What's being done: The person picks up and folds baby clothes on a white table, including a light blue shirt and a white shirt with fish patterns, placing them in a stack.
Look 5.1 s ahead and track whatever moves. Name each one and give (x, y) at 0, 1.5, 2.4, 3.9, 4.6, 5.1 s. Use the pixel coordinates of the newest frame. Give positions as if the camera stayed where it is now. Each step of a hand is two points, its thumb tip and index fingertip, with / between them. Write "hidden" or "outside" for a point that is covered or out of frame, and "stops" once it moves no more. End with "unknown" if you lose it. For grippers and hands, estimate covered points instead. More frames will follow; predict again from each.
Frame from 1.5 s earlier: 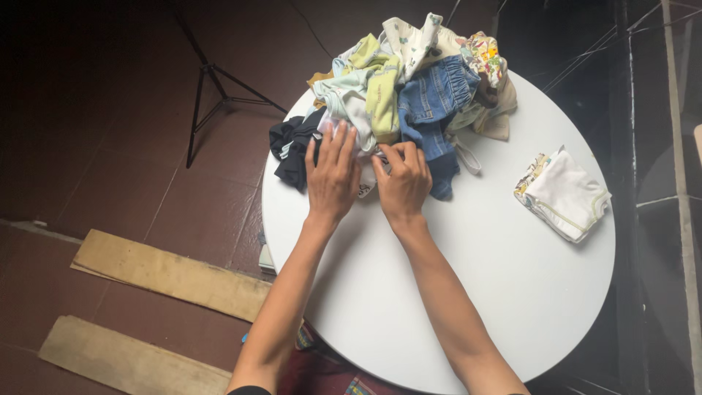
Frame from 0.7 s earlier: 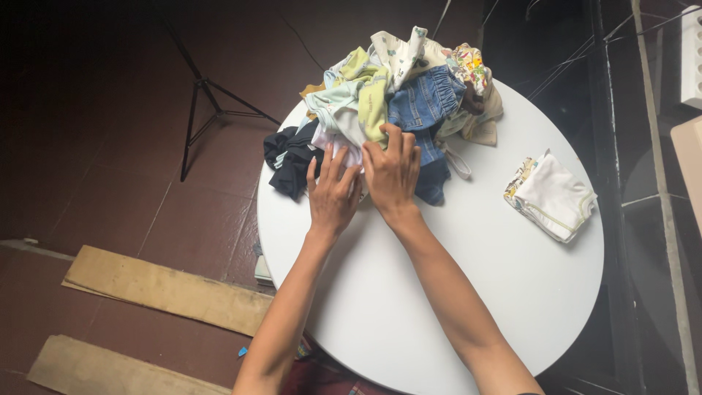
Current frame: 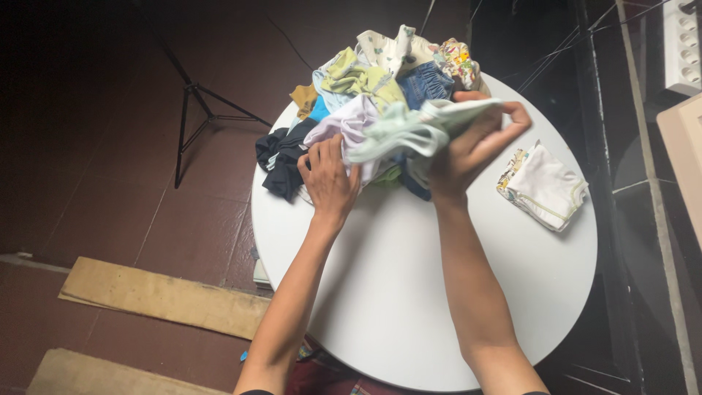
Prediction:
mint green baby shirt with car print: (411, 127) (451, 271) (408, 267) (471, 292) (475, 290) (464, 272)
left hand: (357, 162)/(339, 136) (430, 253)/(423, 244) (371, 262)/(380, 263) (429, 315)/(418, 263) (441, 303)/(425, 286) (414, 270)/(411, 262)
right hand: (494, 106)/(495, 100) (483, 288)/(484, 283) (435, 273)/(437, 263) (535, 283)/(530, 296) (528, 264)/(525, 264) (528, 267)/(529, 264)

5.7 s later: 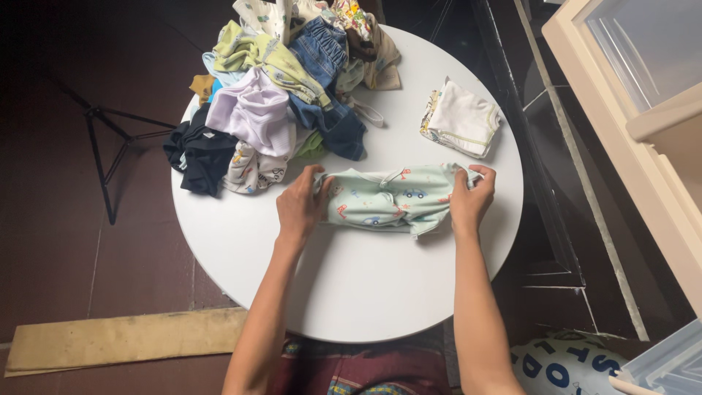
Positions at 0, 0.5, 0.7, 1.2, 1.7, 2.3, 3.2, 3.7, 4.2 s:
mint green baby shirt with car print: (387, 201) (385, 189) (384, 188) (384, 191) (376, 216) (373, 222) (380, 227) (384, 224) (388, 228)
left hand: (332, 178)/(320, 170) (364, 208)/(355, 196) (392, 239)/(382, 219) (361, 216)/(364, 203) (317, 216)/(316, 210) (326, 247)/(309, 233) (351, 222)/(326, 196) (343, 192)/(328, 181) (355, 168)/(347, 162)
right hand: (459, 171)/(469, 168) (435, 183)/(469, 168) (416, 211)/(446, 192) (442, 212)/(439, 203) (428, 243)/(420, 236) (390, 232)/(395, 215) (390, 253)/(398, 218) (409, 222)/(414, 209) (416, 166)/(423, 154)

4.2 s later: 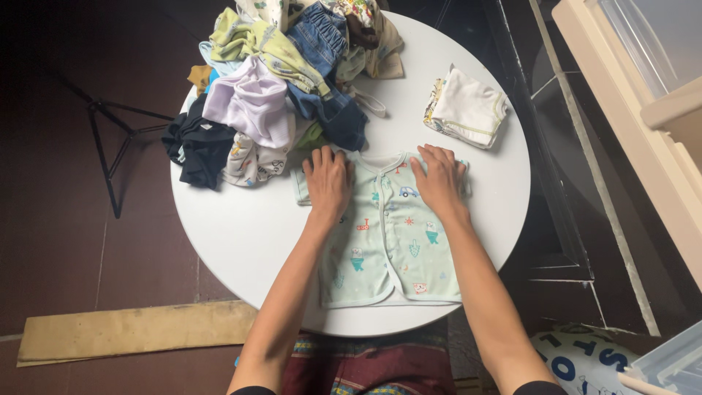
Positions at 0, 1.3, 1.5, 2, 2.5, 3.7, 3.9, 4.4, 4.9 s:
left hand: (349, 166)/(341, 161) (365, 161)/(354, 137) (364, 174)/(357, 153) (371, 189)/(351, 160) (323, 191)/(308, 178) (336, 220)/(327, 197) (337, 236)/(331, 206) (344, 240)/(320, 214) (347, 250)/(340, 242)
right hand: (413, 163)/(420, 149) (411, 171)/(425, 159) (408, 176)/(424, 157) (412, 178)/(428, 153) (380, 192)/(392, 163) (338, 221)/(335, 185) stops

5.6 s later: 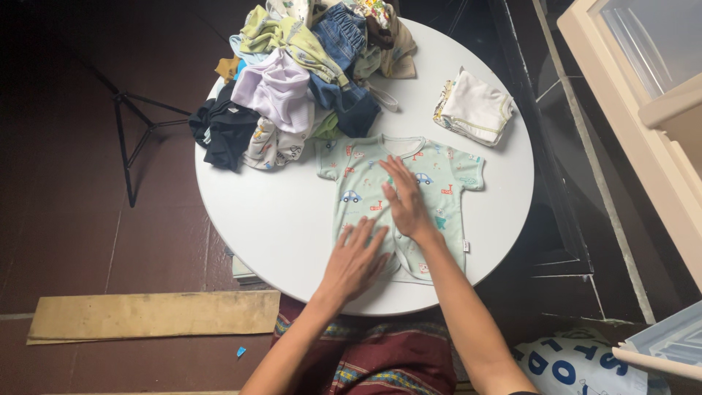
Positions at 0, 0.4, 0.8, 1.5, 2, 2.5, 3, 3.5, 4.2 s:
left hand: (386, 255)/(384, 228) (398, 272)/(410, 238) (418, 266)/(411, 238) (435, 262)/(439, 227) (429, 267)/(439, 232) (447, 259)/(442, 219) (441, 222)/(446, 198) (456, 186)/(456, 157) (450, 181)/(451, 152)
right hand: (384, 185)/(382, 163) (402, 199)/(407, 171) (413, 191)/(419, 166) (432, 186)/(446, 159) (430, 186)/(446, 158) (431, 183)/(446, 156) (468, 180)/(484, 168) (469, 177)/(478, 171) (465, 178)/(487, 150)

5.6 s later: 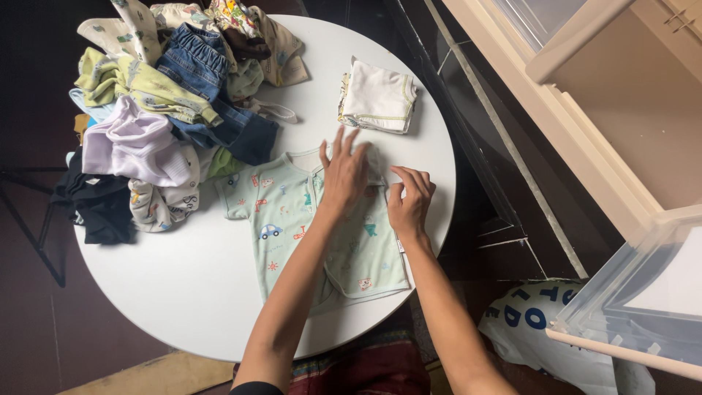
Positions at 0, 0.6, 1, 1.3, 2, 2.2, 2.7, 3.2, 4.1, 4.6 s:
mint green baby shirt with car print: (325, 226) (325, 229) (325, 229) (324, 229) (324, 233) (322, 236) (318, 237) (315, 239) (314, 247) (318, 247)
left hand: (364, 164)/(368, 146) (374, 177)/(377, 153) (374, 178)/(376, 150) (373, 175)/(376, 149) (339, 222)/(324, 194) (333, 232)/(316, 202) (331, 235)/(308, 205) (268, 228)/(250, 218) (246, 236)/(234, 217) (255, 247)/(252, 214)
right hand: (400, 182)/(392, 168) (377, 196)/(375, 191) (372, 196)/(375, 192) (373, 195)/(374, 197) (365, 200)/(369, 195) (358, 203)/(362, 194) (307, 209)/(304, 182) (310, 207)/(308, 184) (265, 225)/(234, 199) (275, 221)/(239, 200)

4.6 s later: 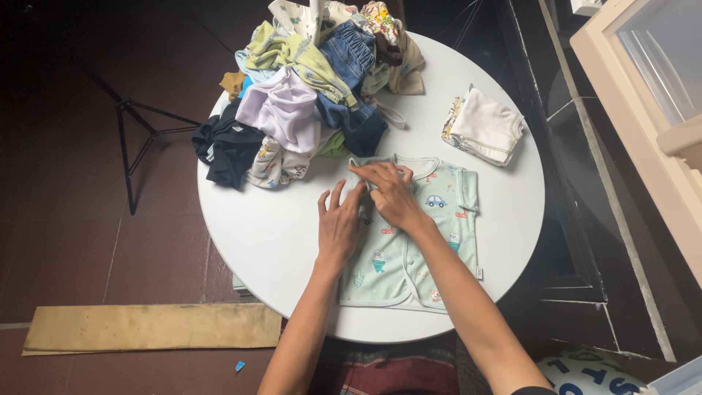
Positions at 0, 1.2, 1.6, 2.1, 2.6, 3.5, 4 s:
left hand: (350, 215)/(360, 184) (354, 212)/(358, 188) (362, 214)/(359, 190) (367, 220)/(359, 187) (360, 251)/(352, 218) (354, 251)/(352, 219) (354, 253)/(353, 222)
right hand: (378, 197)/(354, 168) (367, 184)/(358, 160) (361, 187)/(351, 164) (364, 184)/(355, 161) (362, 186)/(354, 160) (352, 235)/(362, 202) (358, 250)/(364, 218)

